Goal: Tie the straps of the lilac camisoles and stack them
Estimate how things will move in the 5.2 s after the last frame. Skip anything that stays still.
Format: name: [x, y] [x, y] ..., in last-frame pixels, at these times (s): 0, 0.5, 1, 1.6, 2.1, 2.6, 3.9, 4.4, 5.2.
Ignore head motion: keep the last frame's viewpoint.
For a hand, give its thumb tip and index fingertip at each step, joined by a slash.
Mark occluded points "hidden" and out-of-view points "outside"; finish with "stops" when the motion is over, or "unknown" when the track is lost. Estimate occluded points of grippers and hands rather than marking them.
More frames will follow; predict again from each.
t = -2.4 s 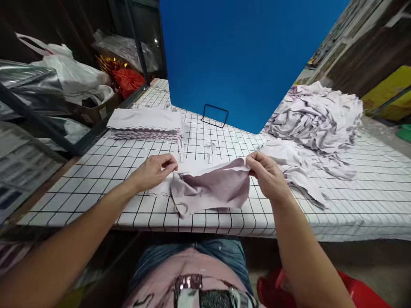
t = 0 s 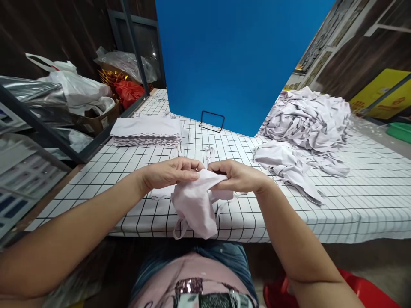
lilac camisole: [198, 201] [203, 182] [171, 158] [181, 157] [158, 163] [179, 166] [178, 151] [142, 111] [193, 171]
left hand: [201, 177]/[202, 180] [216, 158]/[200, 162] [119, 104]/[119, 118] [127, 110]/[126, 122] [111, 108]/[107, 120] [134, 129]/[127, 134] [167, 88]/[171, 90] unknown
right hand: [211, 190]/[214, 185] [243, 180]/[224, 173] [248, 162]/[241, 167] [246, 152]/[244, 159] [234, 156]/[230, 164] [245, 150]/[244, 155] [194, 165]/[188, 159] [219, 144]/[216, 145] [232, 175]/[229, 177]

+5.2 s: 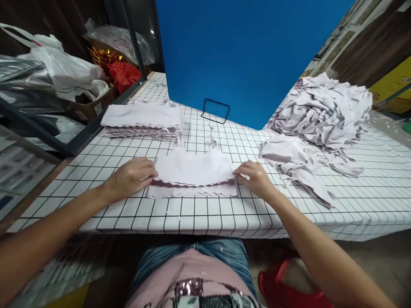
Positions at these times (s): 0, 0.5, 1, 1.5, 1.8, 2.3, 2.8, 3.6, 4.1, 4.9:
lilac camisole: [194, 168] [198, 175] [188, 176] [188, 176] [189, 175] [192, 174] [194, 174] [198, 176] [195, 179] [193, 179]
left hand: [155, 175]/[159, 177] [167, 176]/[174, 172] [222, 165]/[223, 158] [222, 165]/[224, 157] [222, 165]/[223, 157] [222, 158]/[221, 162] [236, 156]/[232, 159] [228, 149]/[227, 152] [208, 168]/[203, 168] [207, 167]/[208, 170]
right hand: [237, 174]/[233, 175] [237, 167]/[235, 169] [218, 151]/[221, 151] [218, 149]/[221, 146] [223, 135]/[223, 136] [235, 169]/[230, 165] [238, 175]/[233, 178] [230, 159]/[231, 162] [215, 158]/[219, 161] [211, 166]/[215, 165]

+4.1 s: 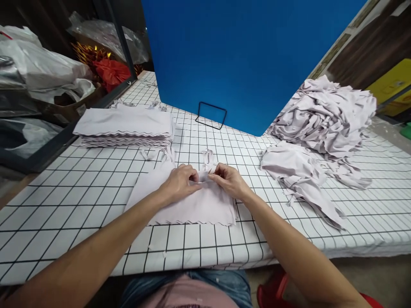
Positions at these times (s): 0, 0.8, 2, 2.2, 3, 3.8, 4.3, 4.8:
lilac camisole: [186, 200] [184, 201] [184, 200] [185, 199] [180, 198] [175, 204] [175, 201] [171, 197]
left hand: [201, 185]/[196, 185] [201, 184]/[201, 188] [206, 184]/[202, 186] [206, 183]/[201, 184] [169, 163]/[167, 162] stops
right hand: [209, 174]/[214, 177] [205, 183]/[210, 182] [207, 149]/[210, 142] [212, 148]/[217, 137] [170, 160]/[172, 160] [151, 190]/[154, 191] [159, 169]/[171, 173] [167, 225]/[167, 233]

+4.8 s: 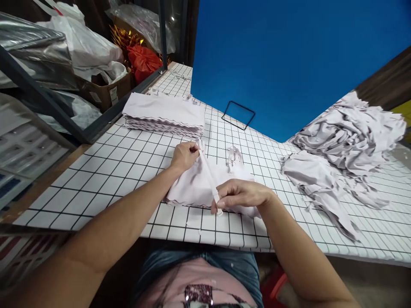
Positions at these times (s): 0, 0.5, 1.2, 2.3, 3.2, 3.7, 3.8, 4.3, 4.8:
lilac camisole: [209, 184] [217, 186] [215, 184] [216, 184] [214, 185] [215, 184] [215, 185] [216, 185] [220, 187]
left hand: [200, 152]/[200, 153] [214, 159]/[209, 163] [203, 173]/[201, 167] [201, 170]/[201, 170] [203, 171]/[201, 163] [205, 173]/[203, 164] [204, 172]/[203, 164] [204, 172]/[203, 165] [205, 175]/[208, 157]
right hand: [219, 205]/[213, 212] [213, 157]/[216, 160] [209, 163]/[209, 164] [206, 167]/[208, 167] [207, 168]/[216, 170] [207, 169]/[214, 170] [206, 168]/[212, 170] [206, 144]/[210, 140] [197, 142]/[198, 139]

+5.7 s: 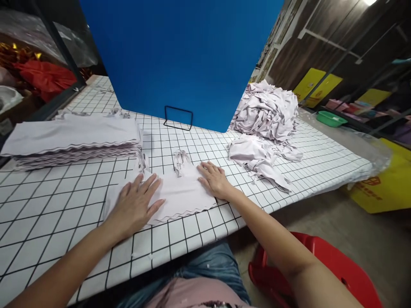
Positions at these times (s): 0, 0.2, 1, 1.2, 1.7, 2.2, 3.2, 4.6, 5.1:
lilac camisole: [247, 150] [247, 150] [205, 155] [186, 192] [187, 189] [188, 183] [184, 169] [165, 206] [160, 193]
left hand: [162, 199]/[160, 180] [160, 199]/[159, 180] [205, 165]/[201, 156] [176, 177]/[179, 184] [181, 194]/[166, 163] [178, 187]/[183, 188] [178, 167]/[185, 162] outside/[16, 255] unknown
right hand: [199, 177]/[197, 167] [206, 172]/[204, 161] unknown

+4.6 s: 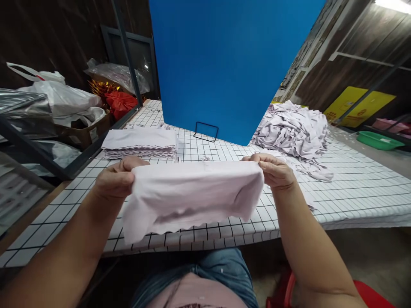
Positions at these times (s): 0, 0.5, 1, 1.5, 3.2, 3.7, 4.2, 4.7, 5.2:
lilac camisole: [194, 195] [186, 190] [195, 196] [193, 198] [195, 106] [192, 179] [192, 187] [195, 189] [191, 194]
right hand: [260, 162]/[257, 171] [248, 156]/[252, 164] [230, 198]/[235, 206] [226, 189]/[228, 192] [256, 108]/[251, 103] [234, 181]/[230, 177] [236, 201]/[231, 197] [230, 170]/[230, 175] [213, 165]/[216, 167]

